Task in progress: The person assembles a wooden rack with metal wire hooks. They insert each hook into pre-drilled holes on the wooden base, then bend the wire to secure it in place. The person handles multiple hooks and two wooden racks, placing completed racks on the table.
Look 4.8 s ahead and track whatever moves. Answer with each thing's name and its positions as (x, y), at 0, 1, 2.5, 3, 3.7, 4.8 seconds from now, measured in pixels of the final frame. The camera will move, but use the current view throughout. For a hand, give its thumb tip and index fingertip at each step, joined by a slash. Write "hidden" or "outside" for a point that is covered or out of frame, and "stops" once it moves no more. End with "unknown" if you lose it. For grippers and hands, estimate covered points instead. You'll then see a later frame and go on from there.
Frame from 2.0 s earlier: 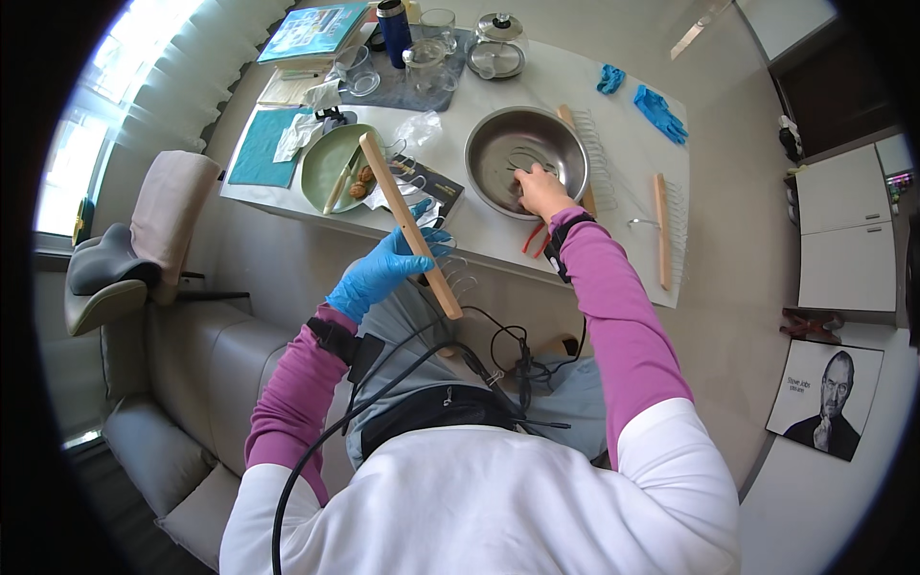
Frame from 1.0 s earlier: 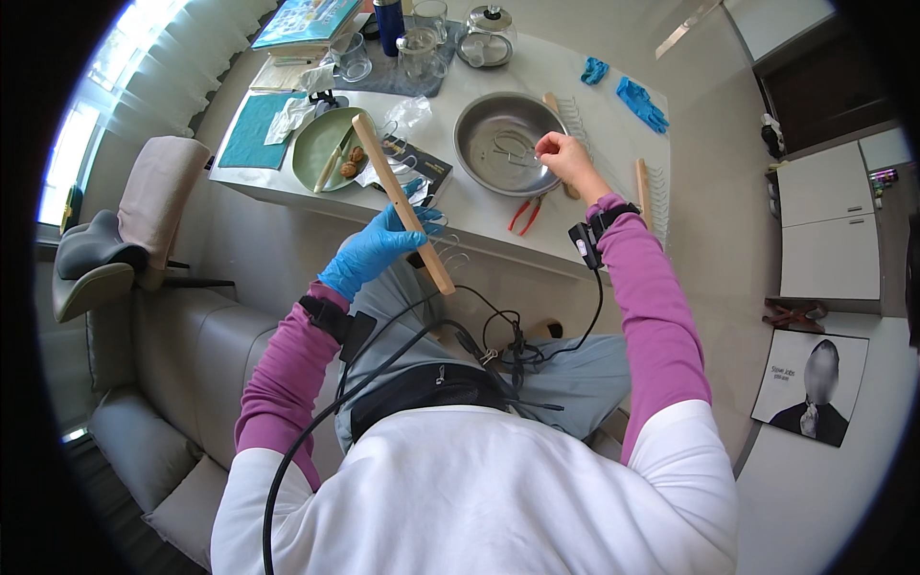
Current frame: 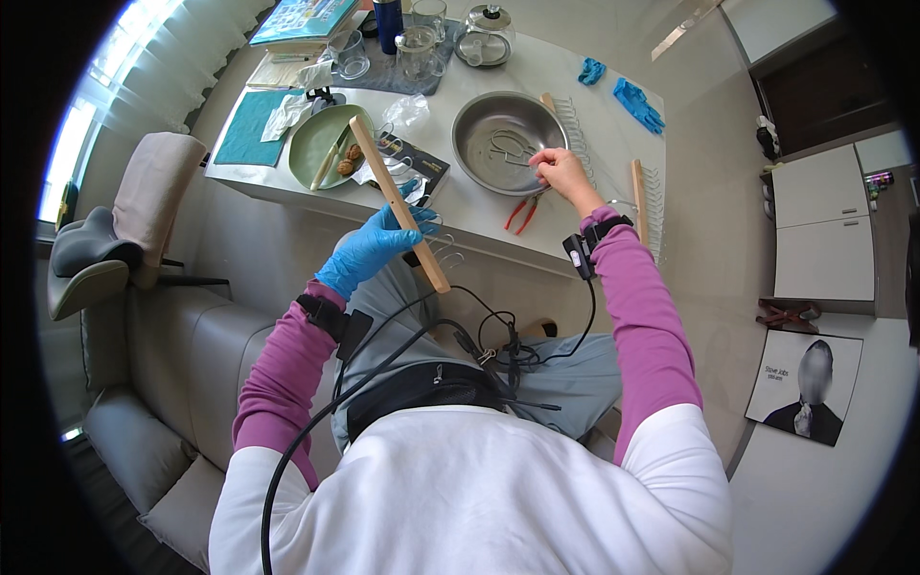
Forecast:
wooden rack with wire hooks: (398, 204) (395, 206) (384, 209) (394, 211) (456, 211) (460, 184)
metal wire hook: (519, 162) (514, 160) (492, 147) (517, 155) (525, 154) (525, 154)
left hand: (415, 234)/(420, 201) (412, 233)/(416, 198) (405, 245)/(408, 205) (410, 250)/(412, 207) (460, 247)/(463, 204) (461, 229)/(461, 186)
right hand: (537, 164)/(531, 162) (531, 169)/(527, 168) (497, 168)/(492, 167) (529, 151)/(529, 148) (583, 206)/(581, 203) (532, 140)/(528, 140)

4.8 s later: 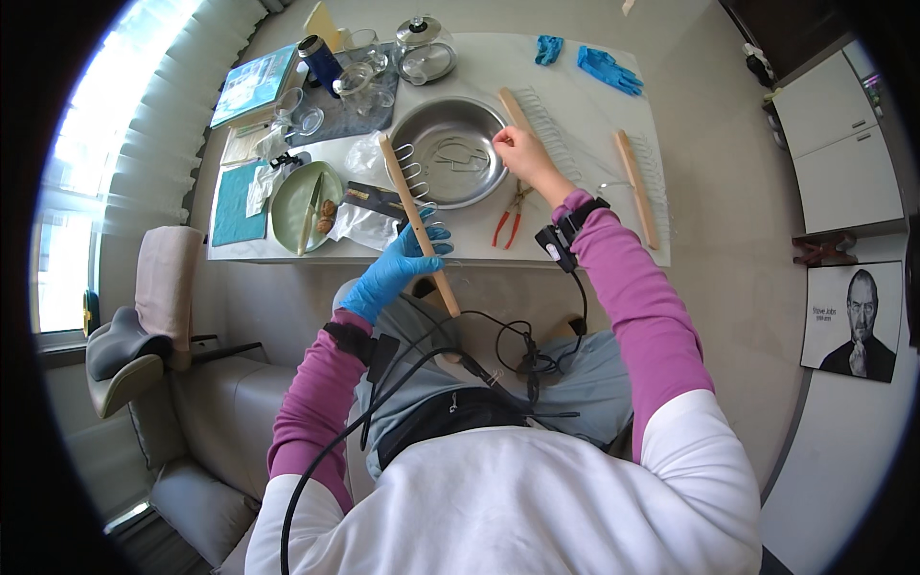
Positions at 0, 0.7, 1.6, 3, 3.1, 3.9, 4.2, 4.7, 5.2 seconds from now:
wooden rack with wire hooks: (417, 224) (395, 226) (434, 201) (417, 262) stops
metal wire hook: (463, 164) (444, 156) (488, 151) (426, 393) (424, 397) (430, 408) (423, 391) (447, 368) (452, 361)
left hand: (439, 262)/(433, 215) (418, 267)/(422, 222) (432, 193)/(445, 207) (425, 239)/(437, 232) (426, 241)/(436, 233) (431, 230)/(432, 222) (428, 225)/(429, 215) (442, 231)/(454, 218) (458, 249)/(471, 231)
right hand: (497, 144)/(496, 144) (464, 161)/(463, 163) (501, 162)/(505, 165) (516, 227)/(499, 215) (515, 227)/(499, 215) (521, 222)/(506, 208) (508, 213)/(499, 197) (481, 235)/(467, 202) (490, 225)/(480, 214)

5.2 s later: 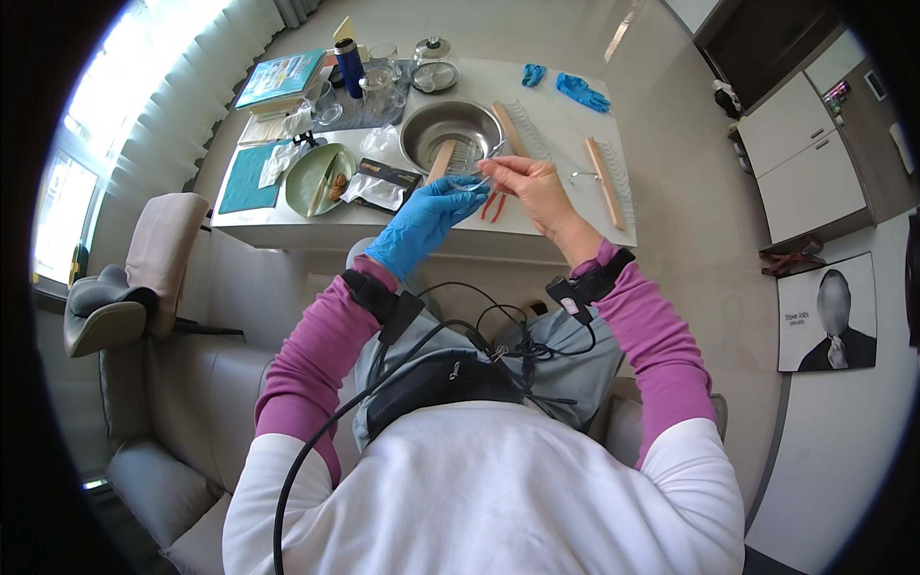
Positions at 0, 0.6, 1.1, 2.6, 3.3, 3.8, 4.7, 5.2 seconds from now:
wooden rack with wire hooks: (440, 162) (440, 170) (445, 150) (508, 139) (516, 136) (520, 156) (526, 170) (526, 169)
metal wire hook: (482, 172) (511, 171) (530, 168) (542, 199) (536, 202) (550, 227) (535, 231) (536, 231)
left hand: (463, 192)/(472, 182) (426, 178)/(429, 186) (438, 176)/(446, 180) (430, 167)/(463, 133) (426, 173)/(463, 140) (437, 183)/(470, 151) (484, 185)/(521, 149) (494, 190)/(509, 133)
right hand: (490, 168)/(482, 164) (520, 166)/(510, 169) (534, 166)/(523, 171) (531, 159)/(530, 177) (533, 160)/(530, 172) (537, 142)/(531, 171) (524, 160)/(517, 186) (525, 166)/(518, 181)

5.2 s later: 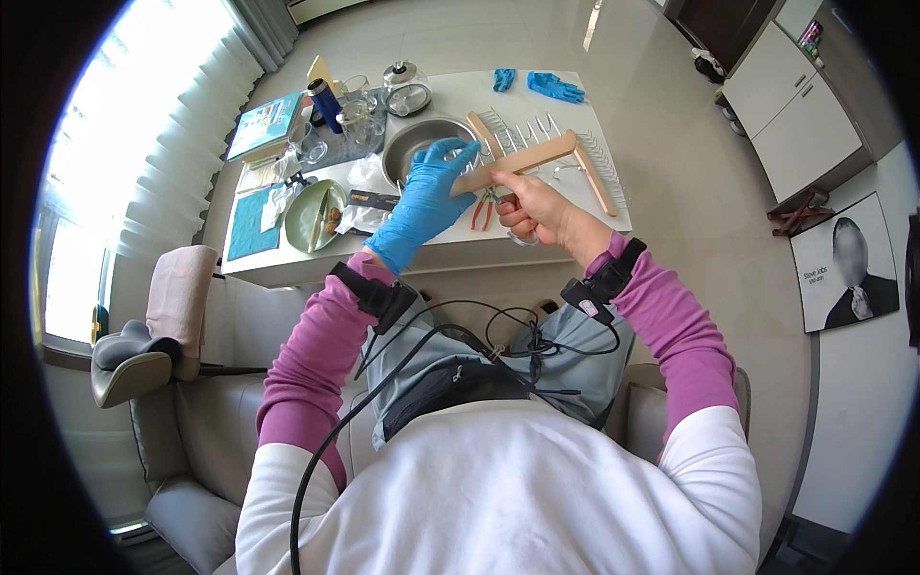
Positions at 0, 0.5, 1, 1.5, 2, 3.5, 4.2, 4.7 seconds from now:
wooden rack with wire hooks: (483, 177) (473, 189) (469, 177) (464, 178) (451, 167) (430, 158) (437, 156) (438, 160)
metal wire hook: (516, 233) (513, 233) (507, 220) (503, 212) (488, 189) (475, 188) (465, 171) (460, 171)
left hand: (471, 200)/(473, 144) (475, 221)/(457, 148) (476, 204)/(447, 132) (470, 200)/(440, 139) (459, 186)/(421, 143) (436, 193)/(391, 129) (446, 184)/(398, 122) (445, 188)/(405, 127)
right hand: (494, 172)/(491, 187) (487, 182)/(496, 212) (494, 192)/(507, 195) (486, 193)/(492, 198) (499, 141)/(474, 178) (507, 170)/(490, 174) (473, 187)/(471, 172) (477, 194)/(473, 176)

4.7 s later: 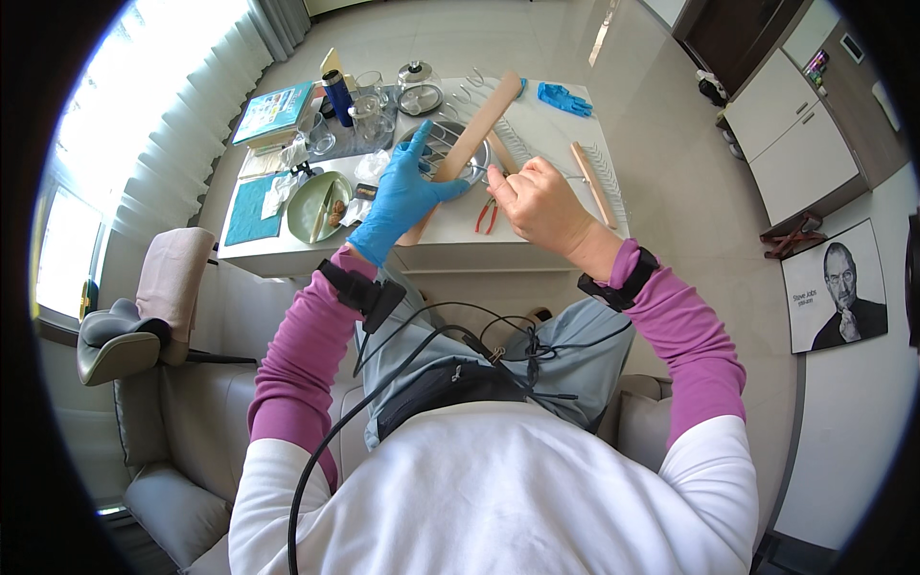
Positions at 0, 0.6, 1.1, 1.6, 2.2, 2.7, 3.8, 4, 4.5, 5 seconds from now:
wooden rack with wire hooks: (457, 158) (461, 125) (505, 110) (473, 102) (467, 103) (468, 107) (469, 119) (471, 121) (468, 126) (471, 130)
metal wire hook: (482, 170) (484, 154) (494, 147) (495, 132) (495, 137) (496, 133) (500, 143) (496, 149) stops
left hand: (462, 186)/(426, 122) (454, 145)/(446, 66) (476, 111)/(527, 55) (466, 119)/(474, 36) (470, 129)/(446, 60) (475, 134)/(447, 68) (469, 146)/(455, 65) (472, 149)/(461, 66) (469, 151)/(456, 74) (469, 153)/(457, 77)
right hand: (497, 194)/(495, 175) (497, 174)/(494, 161) (497, 166)/(492, 163) (501, 153)/(508, 154) (502, 159)/(512, 163) (504, 153)/(512, 158) (513, 142)/(499, 152) (514, 145)/(497, 155) (507, 150)/(497, 156) (497, 156)/(509, 160)

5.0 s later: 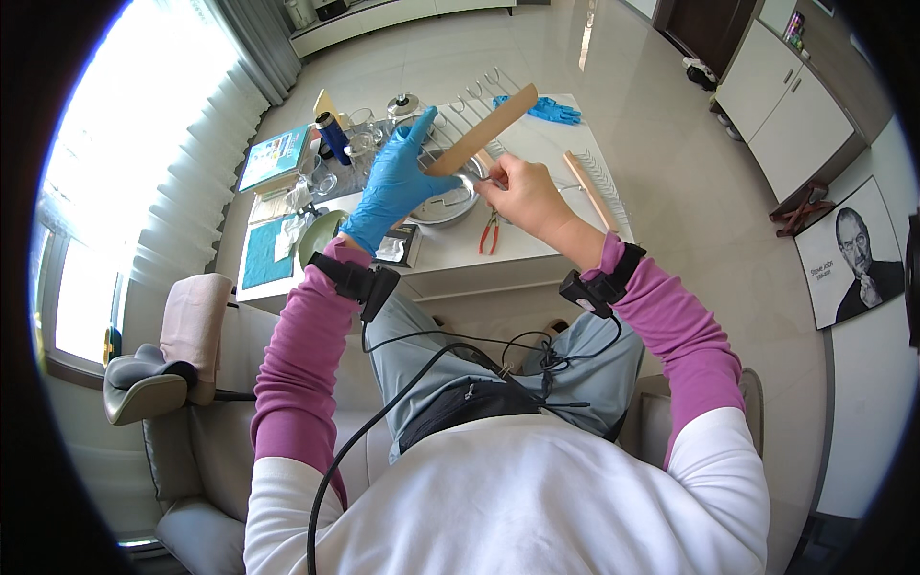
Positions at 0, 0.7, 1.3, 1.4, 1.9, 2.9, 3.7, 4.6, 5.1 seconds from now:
wooden rack with wire hooks: (453, 158) (462, 171) (463, 170) (461, 170) (451, 165) (447, 169) (432, 163) (437, 167) (439, 164)
metal wire hook: (479, 177) (494, 231) (488, 227) (491, 223) (471, 188) (486, 187) (475, 194) (491, 185) (486, 174)
left hand: (455, 181)/(433, 110) (456, 196)/(444, 120) (457, 195)/(444, 122) (457, 192)/(440, 122) (455, 184)/(427, 120) (450, 190)/(423, 126) (441, 182)/(402, 122) (447, 187)/(410, 123) (452, 182)/(410, 125)
right hand: (480, 180)/(493, 182) (474, 202)/(473, 214) (484, 191)/(466, 209) (482, 189)/(470, 205) (478, 199)/(489, 192) (481, 205)/(497, 184) (508, 167)/(493, 189) (514, 184)/(499, 202) (500, 206)/(507, 175)

